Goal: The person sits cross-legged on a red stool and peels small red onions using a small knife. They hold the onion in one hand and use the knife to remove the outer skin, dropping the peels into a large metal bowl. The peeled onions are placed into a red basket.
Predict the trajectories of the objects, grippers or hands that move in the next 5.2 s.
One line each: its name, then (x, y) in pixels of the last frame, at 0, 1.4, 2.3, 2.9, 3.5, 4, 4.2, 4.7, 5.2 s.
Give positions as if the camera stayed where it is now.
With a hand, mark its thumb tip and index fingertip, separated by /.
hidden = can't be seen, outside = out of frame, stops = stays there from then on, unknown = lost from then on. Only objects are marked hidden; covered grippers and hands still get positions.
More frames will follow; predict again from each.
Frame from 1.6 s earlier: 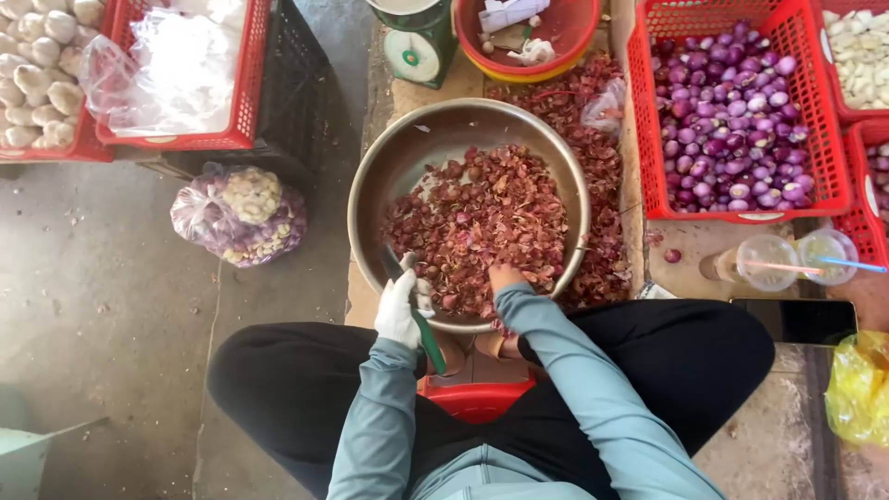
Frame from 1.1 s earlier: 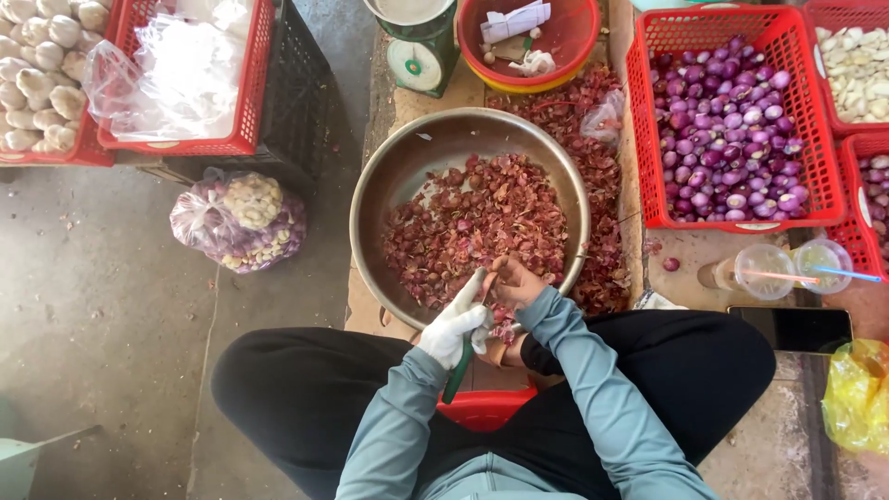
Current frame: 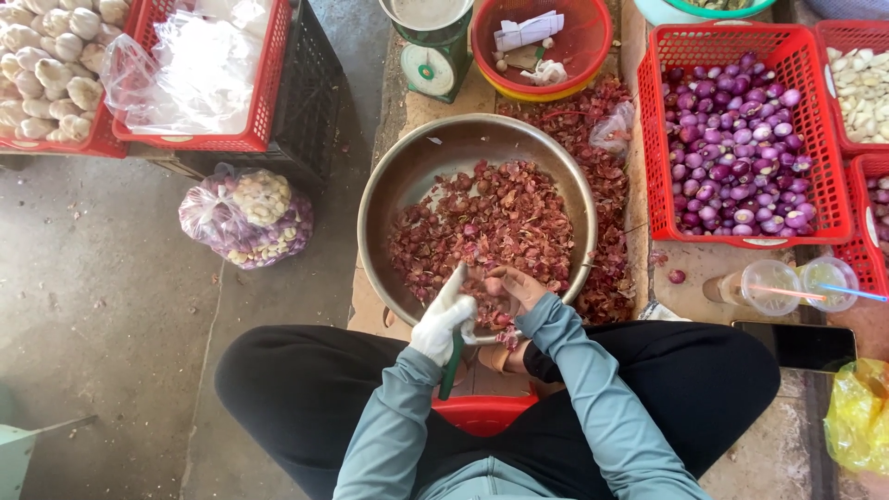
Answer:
small green-handled knife: (457, 337) (432, 324) (444, 332) (410, 321) (446, 338) (453, 338) (459, 324) (448, 332) (444, 330)
small red onion: hidden hidden hidden hidden (476, 280) (481, 270) (479, 282) (550, 263) hidden
left hand: (473, 305)/(462, 268) (438, 283)/(425, 261) (455, 290)/(448, 266) (406, 278)/(390, 257) (465, 304)/(451, 267) (473, 310)/(464, 268) (470, 298)/(462, 271) (449, 286)/(439, 269) (445, 284)/(444, 269)
right hand: (501, 274)/(490, 272) (454, 314)/(454, 322) (499, 312)/(504, 314) (469, 276)/(468, 276) (482, 281)/(475, 273) (489, 271)/(479, 262) (477, 289)/(475, 273) (547, 252)/(546, 254) (688, 188)/(681, 200)

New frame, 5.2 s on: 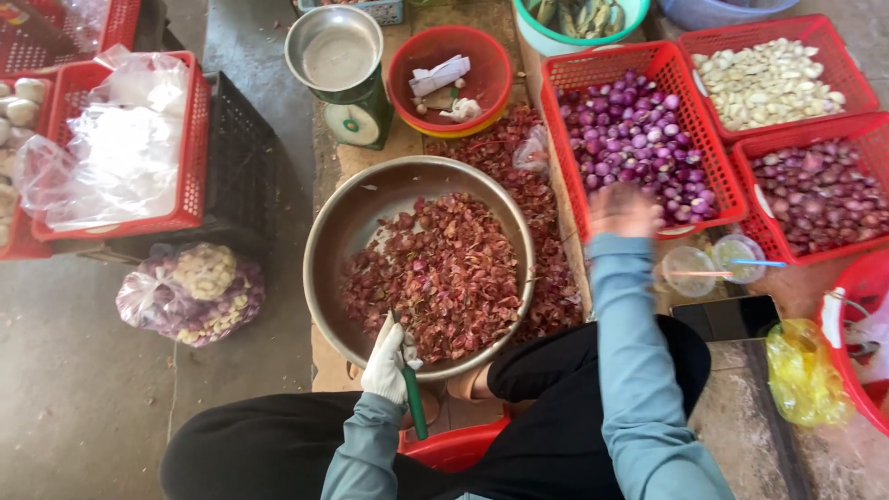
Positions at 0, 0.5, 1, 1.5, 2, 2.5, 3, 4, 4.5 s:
small green-handled knife: (407, 372) (394, 378) (386, 375) (382, 375) (379, 378) (379, 374) (380, 372) (410, 380) (421, 359)
small red onion: hidden hidden hidden hidden hidden hidden (380, 284) (426, 307) (438, 313)
left hand: (399, 327)/(397, 311) (376, 334)/(362, 318) (366, 333)/(357, 317) (361, 334)/(351, 318) (363, 338)/(349, 325) (367, 335)/(354, 323) (366, 333)/(353, 317) (402, 334)/(398, 320) (434, 343)/(416, 311)
right hand: (604, 193)/(601, 205) (405, 265)/(416, 244) (455, 345)/(432, 339) (444, 254)/(452, 251) (362, 284)/(370, 280) (393, 261)/(391, 259) (387, 285)/(379, 284) (429, 315)/(423, 296) (437, 312)/(437, 302)

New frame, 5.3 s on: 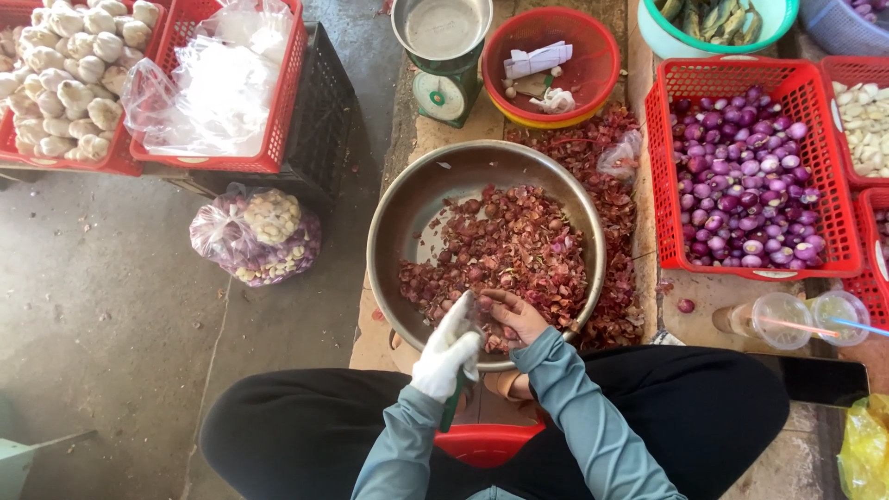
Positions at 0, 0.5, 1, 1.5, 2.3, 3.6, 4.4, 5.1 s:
small red onion: (485, 303) (501, 316) (475, 310) (484, 305) (485, 306) (484, 311) (487, 306) (677, 227)
right hand: (492, 307)/(484, 288) (477, 322)/(482, 304) (487, 316)/(484, 302) (489, 310)/(487, 295) (488, 308)/(485, 294) (486, 313)/(482, 291) (487, 313)/(485, 285) (627, 255)/(619, 238)

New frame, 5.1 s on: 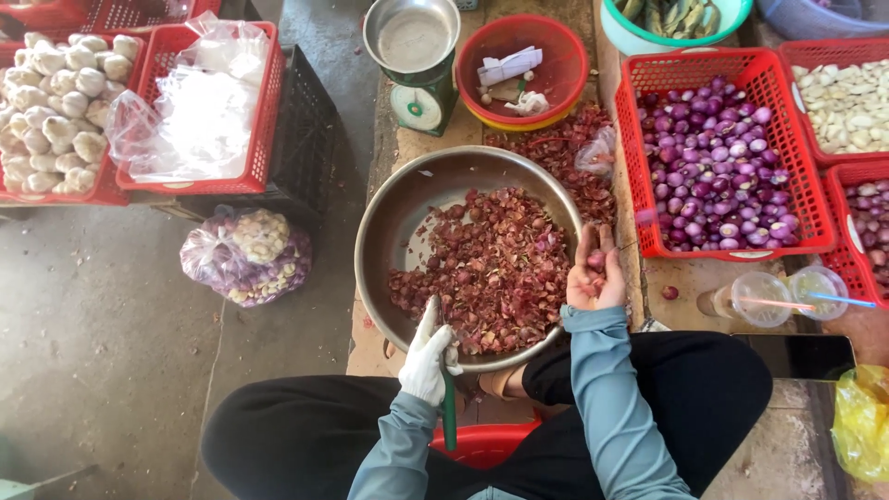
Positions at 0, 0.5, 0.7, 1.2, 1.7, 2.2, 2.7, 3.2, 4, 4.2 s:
small green-handled knife: (444, 372) (452, 374) (460, 364) (459, 366) (440, 368) (450, 373) (445, 369) (458, 358) (449, 378) (448, 381)
small red onion: (596, 260) (475, 306) (475, 307) (463, 310) stops
left hand: (449, 331)/(433, 302) (468, 344)/(452, 297) (477, 347)/(461, 299) (466, 331)/(454, 302) (447, 327)/(422, 290) (451, 329)/(437, 299) (454, 331)/(442, 296) (469, 340)/(458, 304) (465, 346)/(451, 299) (451, 334)/(449, 299)
right hand: (601, 247)/(593, 232) (481, 311)/(474, 290) (476, 311)/(473, 294) (468, 316)/(466, 304) (475, 313)/(469, 300) (475, 313)/(470, 303) (475, 309)/(471, 296) (469, 318)/(470, 301) stops

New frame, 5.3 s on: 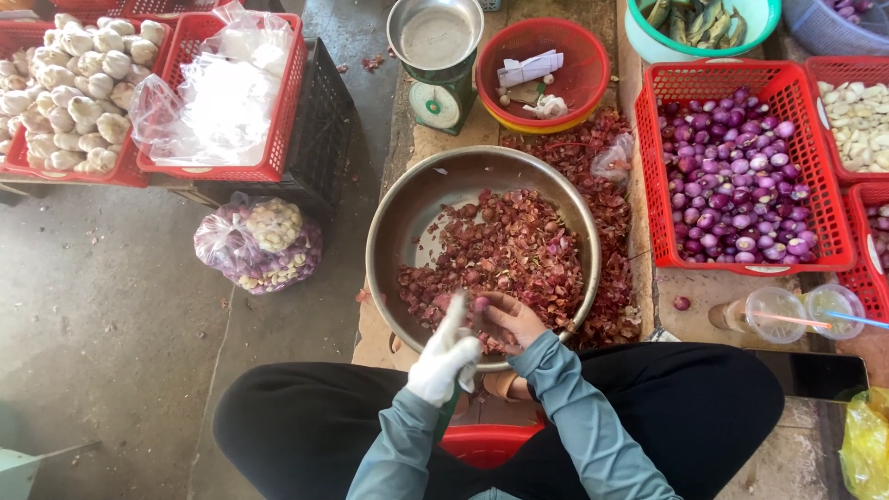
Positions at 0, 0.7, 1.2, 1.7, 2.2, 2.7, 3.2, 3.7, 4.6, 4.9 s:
small red onion: hidden hidden hidden hidden hidden (508, 333) (482, 315) (472, 317) (485, 306) (487, 308)
left hand: (476, 342)/(454, 294) (471, 341)/(468, 300) (463, 330)/(459, 294) (467, 334)/(465, 294) (475, 337)/(471, 296) (461, 326)/(456, 291) (472, 336)/(469, 299) (454, 318)/(458, 311) (485, 350)/(473, 302) (488, 336)/(471, 298)

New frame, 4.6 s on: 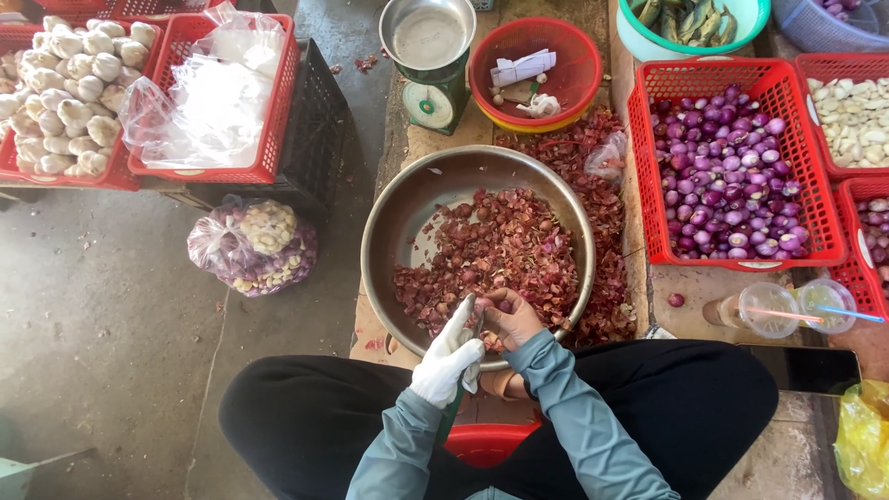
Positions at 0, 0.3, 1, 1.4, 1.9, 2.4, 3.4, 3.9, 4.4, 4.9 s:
left hand: (482, 348)/(470, 301) (485, 335)/(468, 297) (460, 321)/(450, 292) (483, 343)/(466, 297) (475, 335)/(467, 299) (462, 327)/(455, 295) (464, 332)/(447, 289) (459, 329)/(449, 295) (464, 331)/(453, 291) (481, 338)/(470, 297)
right hand: (481, 307)/(486, 293) (483, 308)/(490, 299) (478, 321)/(468, 295) (483, 308)/(479, 287) (477, 316)/(478, 296) (484, 307)/(475, 289) (482, 310)/(479, 288) (484, 312)/(474, 291) (486, 308)/(481, 285) (489, 305)/(496, 296)

